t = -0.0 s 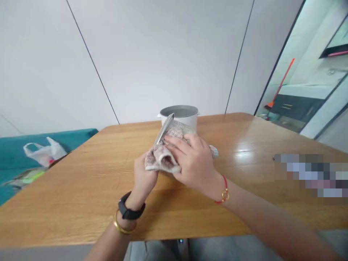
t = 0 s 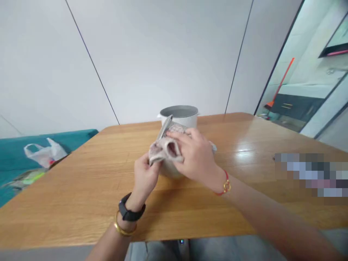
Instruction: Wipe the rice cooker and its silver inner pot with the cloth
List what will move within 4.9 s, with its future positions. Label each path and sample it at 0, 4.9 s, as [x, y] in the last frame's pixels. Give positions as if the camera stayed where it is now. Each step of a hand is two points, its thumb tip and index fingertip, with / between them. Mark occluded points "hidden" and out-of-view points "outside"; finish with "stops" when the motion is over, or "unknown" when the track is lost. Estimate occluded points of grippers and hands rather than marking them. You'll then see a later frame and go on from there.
silver inner pot: [170, 149] [233, 128]
checkered patterned cloth: [170, 146] [183, 203]
left hand: [161, 157]/[156, 167] [160, 161]/[163, 153]
right hand: [169, 151]/[168, 142] [241, 129]/[247, 127]

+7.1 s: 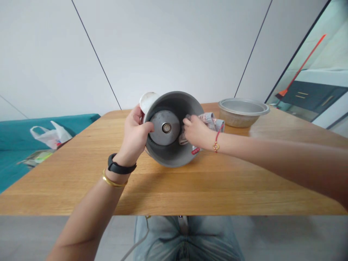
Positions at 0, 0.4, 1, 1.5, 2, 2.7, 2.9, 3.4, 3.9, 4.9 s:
white rice cooker: [172, 129] [175, 124] [184, 128] [173, 128] [180, 127] [181, 130] [183, 127] [182, 128] [182, 128] [187, 126]
checkered patterned cloth: [201, 130] [201, 131] [158, 131] [185, 96] [175, 113] [201, 107] [201, 105] [208, 114] [215, 122] [202, 131]
left hand: [155, 128]/[157, 107] [158, 118]/[161, 103] [159, 120]/[154, 111] [154, 126]/[147, 109] [158, 128]/[150, 110] [159, 130]/[154, 116] [159, 128]/[155, 115] unknown
right hand: [187, 139]/[189, 143] [188, 132]/[190, 135] [158, 128]/[155, 122] [187, 101]/[185, 85] [173, 106]/[169, 104] [179, 123]/[179, 127] [179, 118]/[178, 123] unknown

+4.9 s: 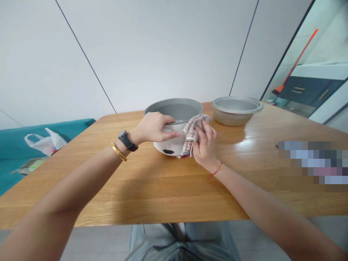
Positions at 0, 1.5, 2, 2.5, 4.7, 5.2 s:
white rice cooker: [175, 128] [165, 109] [166, 128] [174, 134] [170, 124] [170, 124]
checkered patterned cloth: [194, 132] [200, 131] [208, 121] [215, 112] [188, 169] [188, 169]
left hand: [178, 135]/[170, 130] [127, 124]/[133, 121] [116, 126]/[122, 129] [132, 114]/[130, 97] [148, 127]/[141, 120] [150, 128]/[146, 123]
right hand: [194, 139]/[192, 127] [185, 135]/[183, 127] unknown

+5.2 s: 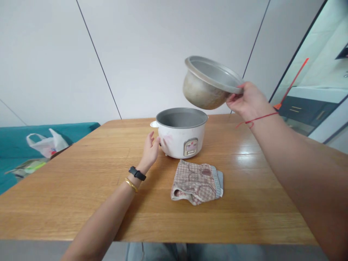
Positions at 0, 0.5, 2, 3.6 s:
white rice cooker: [182, 134] [182, 134] [236, 116] [234, 116]
checkered patterned cloth: [196, 183] [196, 183] [196, 183] [240, 141]
left hand: [158, 137]/[154, 132] [155, 135]/[151, 130] [222, 125]/[222, 120] [160, 166]/[162, 162]

